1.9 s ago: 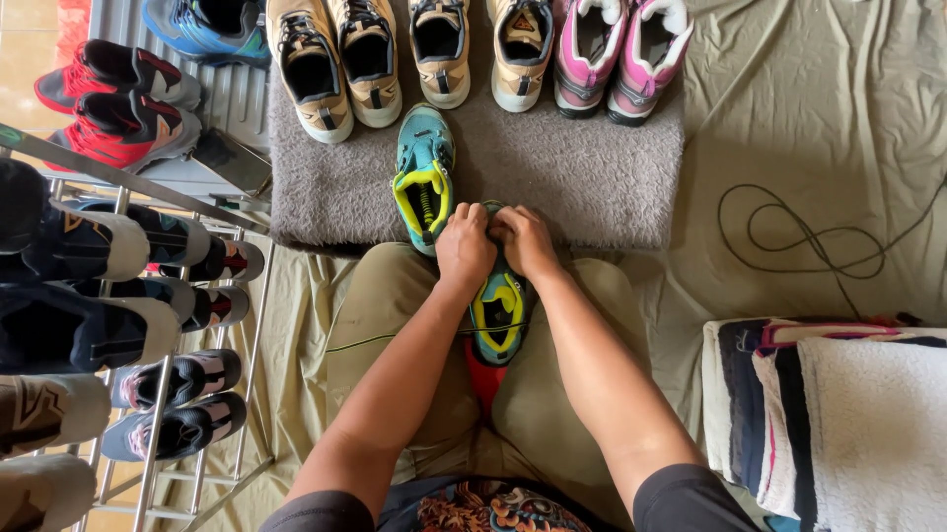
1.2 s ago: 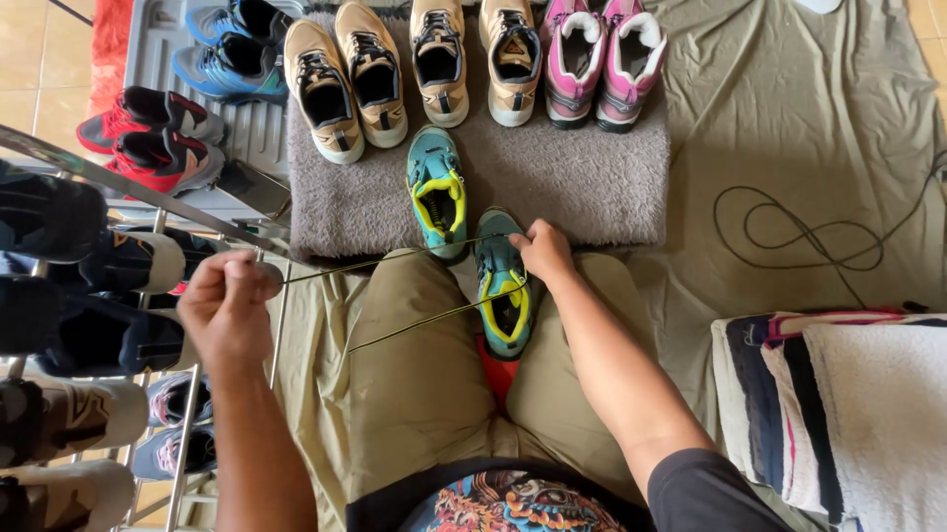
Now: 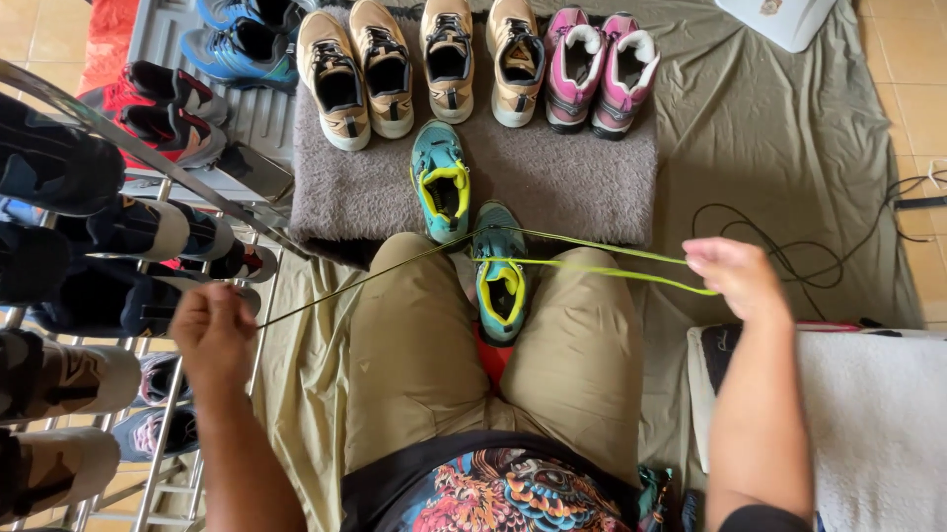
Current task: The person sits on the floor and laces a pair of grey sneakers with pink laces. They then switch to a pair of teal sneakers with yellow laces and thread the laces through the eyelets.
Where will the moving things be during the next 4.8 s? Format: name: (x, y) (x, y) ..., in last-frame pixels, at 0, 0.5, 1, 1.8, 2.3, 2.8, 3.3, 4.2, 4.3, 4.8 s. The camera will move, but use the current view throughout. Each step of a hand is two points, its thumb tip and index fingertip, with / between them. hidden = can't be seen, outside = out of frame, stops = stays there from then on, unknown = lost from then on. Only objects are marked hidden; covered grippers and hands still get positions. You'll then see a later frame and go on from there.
teal sneaker with yellow lining: (499, 272) (499, 272) (499, 272) (499, 272) (499, 272) (499, 272) (499, 272) (499, 272) (504, 268) (553, 265)
yellow shoelace: (540, 236) (574, 244) (514, 294) (488, 256) (469, 275) (611, 321) (567, 330) (566, 245) (548, 228) (548, 222)
left hand: (218, 285)/(234, 293) (187, 253)/(201, 259) (462, 262)/(471, 274) (534, 270)/(535, 290) (547, 309)/(556, 302) (543, 357)/(546, 356) (541, 354)/(549, 339) (468, 267)/(448, 245) (514, 294)/(481, 243) (487, 289)/(511, 238)
right hand: (696, 264)/(690, 248) (704, 257)/(700, 246) (593, 293)/(583, 290) (538, 285)/(544, 253) (564, 292)/(565, 292) (774, 261)/(775, 248) (618, 306)/(624, 303) (787, 164)/(809, 157) (610, 197)/(616, 195) (621, 260)/(614, 246)

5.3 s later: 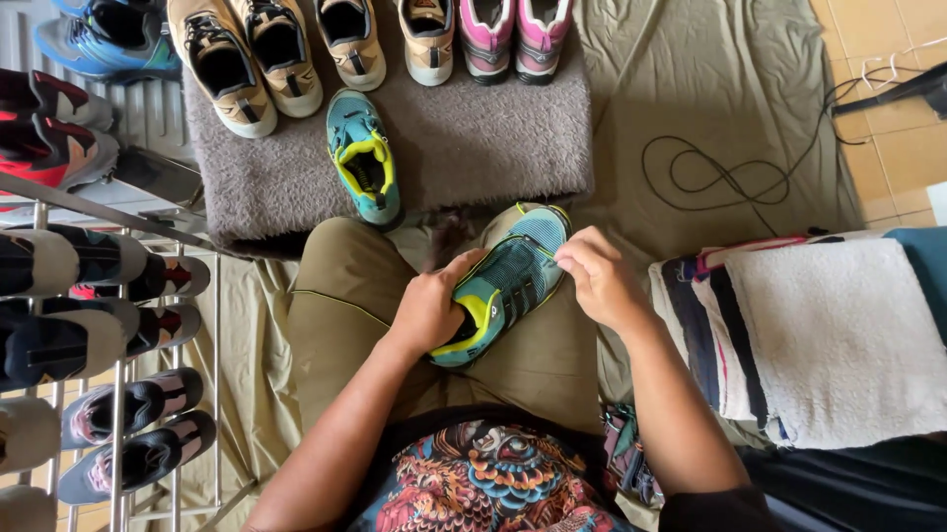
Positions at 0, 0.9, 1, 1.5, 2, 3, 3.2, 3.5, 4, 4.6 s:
teal sneaker with yellow lining: (503, 285) (535, 287) (534, 287) (531, 270) (458, 203) (527, 221) (515, 235) (504, 258) (481, 299) (402, 307)
yellow shoelace: (518, 238) (529, 235) (526, 231) (527, 216) (505, 213) (525, 203) (526, 204) (509, 201) (570, 249) (602, 279)
left hand: (446, 306)/(483, 250) (457, 293)/(500, 244) (455, 286)/(498, 241) (456, 251)/(490, 214) (414, 228)/(409, 172) (457, 262)/(466, 198) (452, 268)/(467, 202) (451, 253)/(466, 200) (426, 262)/(462, 239) (357, 257)/(395, 235)
right hand: (561, 259)/(553, 260) (551, 259)/(549, 265) (546, 258)/(543, 263) (548, 256)/(550, 253) (590, 288)/(582, 304) (521, 227)/(528, 234) (520, 232)/(527, 239) (516, 251)/(512, 234) (648, 188)/(640, 164) (808, 231)/(808, 220)

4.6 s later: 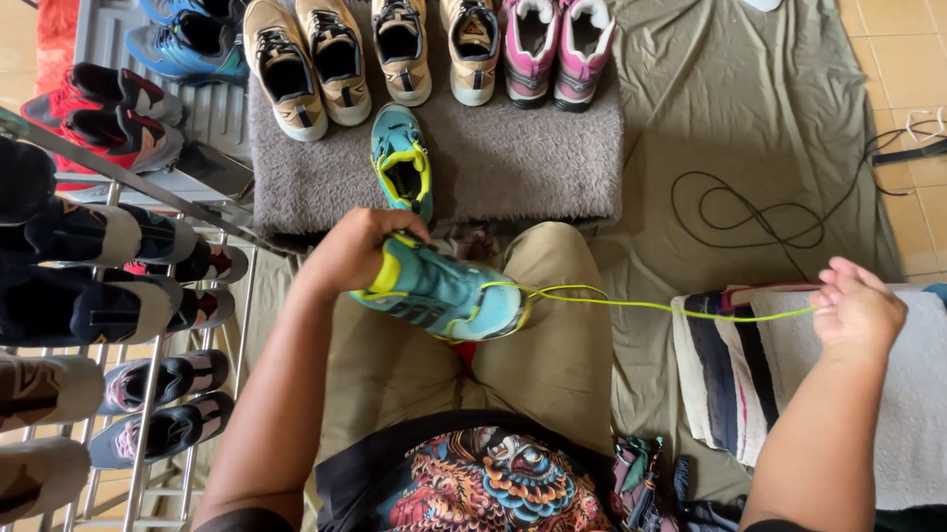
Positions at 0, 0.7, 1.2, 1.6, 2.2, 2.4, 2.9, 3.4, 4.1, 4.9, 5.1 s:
teal sneaker with yellow lining: (438, 294) (508, 305) (513, 304) (508, 304) (471, 218) (455, 205) (512, 254) (505, 250) (487, 269) (501, 280) (501, 274)
yellow shoelace: (621, 303) (527, 336) (526, 337) (527, 334) (524, 289) (519, 268) (543, 232) (516, 281) (571, 266) (605, 319) (587, 306)
left hand: (385, 259)/(423, 241) (487, 288)/(502, 270) (496, 288)/(510, 270) (486, 283)/(504, 263) (443, 221)/(440, 189) (434, 217)/(418, 184) (505, 252)/(502, 234) (476, 248)/(471, 232) (446, 271)/(449, 243) (516, 305)/(492, 272) (516, 315)/(477, 267)
right hand: (838, 271)/(839, 259) (569, 281)/(564, 282) (556, 290)/(551, 274) (544, 280)/(543, 286) (571, 432)/(581, 436) (599, 445)/(602, 446) (526, 245)/(538, 239) (519, 352)/(531, 363) (677, 317)/(669, 308) (861, 345)/(878, 369) (647, 290)/(653, 272)

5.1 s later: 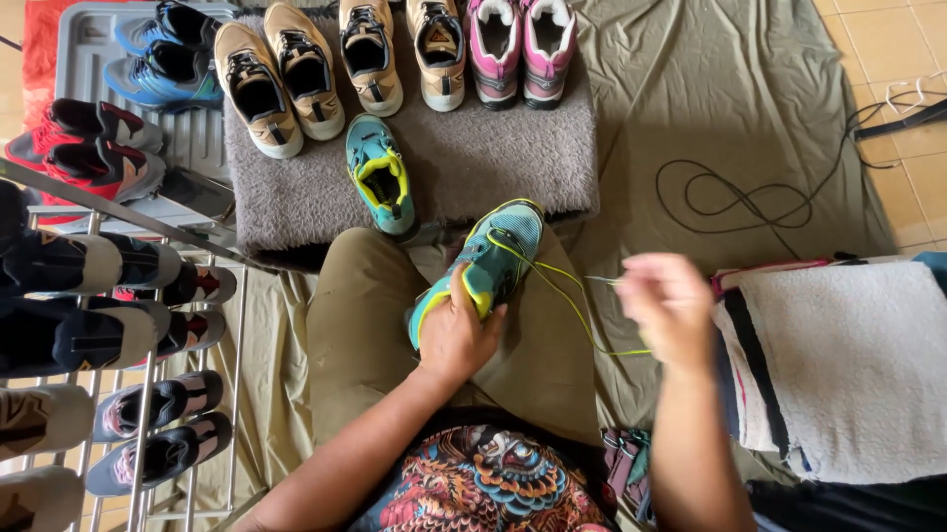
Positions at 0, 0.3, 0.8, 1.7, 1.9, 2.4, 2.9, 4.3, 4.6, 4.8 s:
teal sneaker with yellow lining: (484, 273) (476, 266) (476, 264) (478, 263) (475, 261) (468, 260) (474, 262) (458, 307) (467, 309) (468, 307)
yellow shoelace: (570, 299) (501, 243) (500, 241) (501, 239) (495, 236) (521, 273) (553, 307) (609, 327) (607, 340) (586, 348)
left hand: (501, 312)/(460, 268) (497, 287)/(460, 249) (484, 286)/(461, 242) (491, 295)/(466, 248) (492, 294)/(465, 246) (489, 283)/(457, 242) (489, 285)/(457, 241) (448, 297)/(460, 289) (470, 293)/(456, 279) (461, 305)/(460, 263)
right hand: (626, 279)/(631, 261) (520, 262)/(507, 260) (531, 256)/(520, 257) (500, 273)/(499, 266) (490, 260)/(492, 267) (586, 281)/(576, 281) (684, 362)/(688, 349) (919, 300)/(899, 295) (907, 249)/(914, 237) (699, 253)/(724, 234)

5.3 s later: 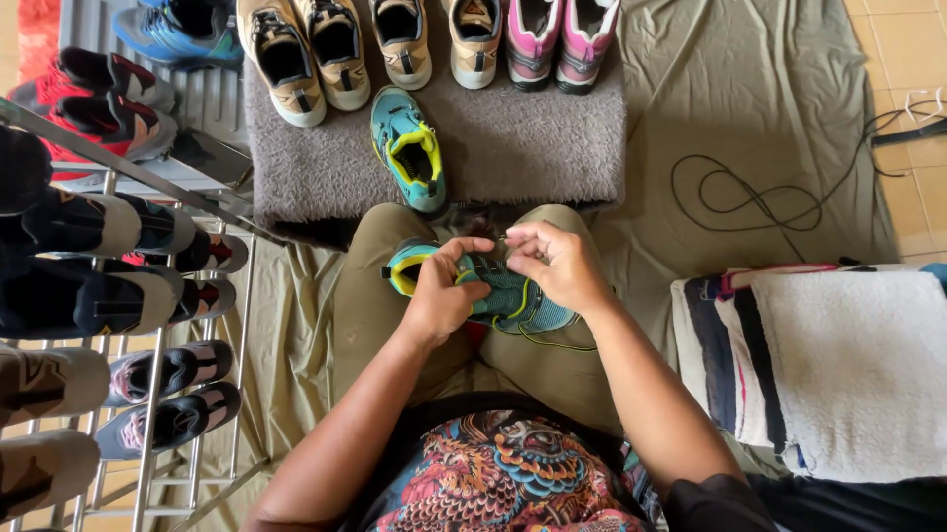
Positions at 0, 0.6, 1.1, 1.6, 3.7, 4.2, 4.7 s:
yellow shoelace: (540, 334) (545, 340) (567, 347) (559, 350) (605, 260) (556, 282) (547, 286)
left hand: (485, 292)/(489, 248) (494, 288)/(487, 268) (497, 290)/(490, 271) (497, 292)/(491, 271) (500, 281)/(493, 245) stops
right hand: (509, 265)/(504, 243) (513, 254)/(510, 254) (571, 257)/(580, 256) (535, 245)/(539, 241) (828, 208)/(851, 206) (580, 296)/(578, 292) (569, 294)/(575, 303)

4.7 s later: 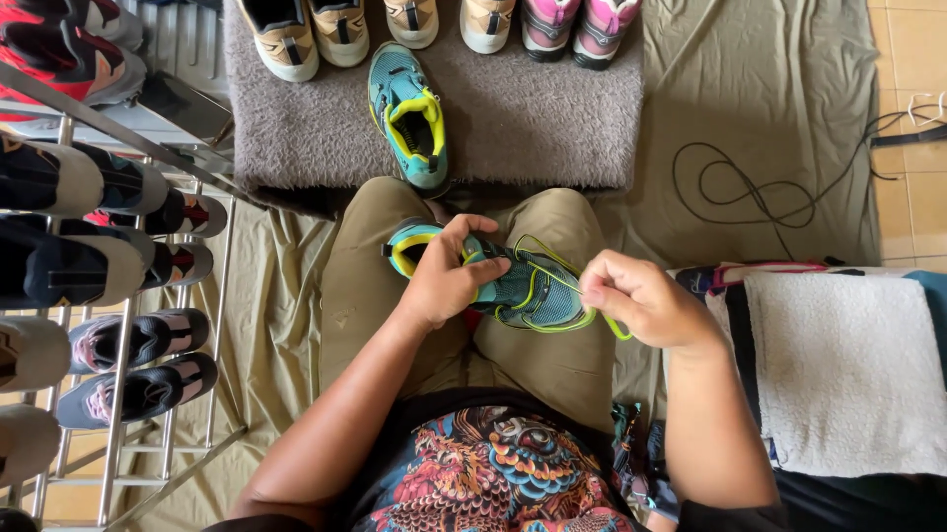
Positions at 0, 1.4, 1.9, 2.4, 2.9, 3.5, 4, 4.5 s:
yellow shoelace: (555, 275) (533, 297) (583, 307) (605, 296) (528, 304) (608, 301) (523, 310) (592, 306)
left hand: (504, 268)/(496, 231) (513, 240)/(491, 217) (490, 271)/(497, 222) (505, 262)/(495, 230) (497, 263)/(494, 237) (492, 262)/(493, 236) (492, 266)/(487, 232) (498, 267)/(495, 228)
right hand: (578, 285)/(583, 295) (489, 350)/(498, 358) (766, 323)/(757, 323) (907, 277)/(925, 280) (525, 253)/(526, 253) (521, 251)/(517, 255) (500, 255)/(498, 243) (492, 252)/(489, 250)

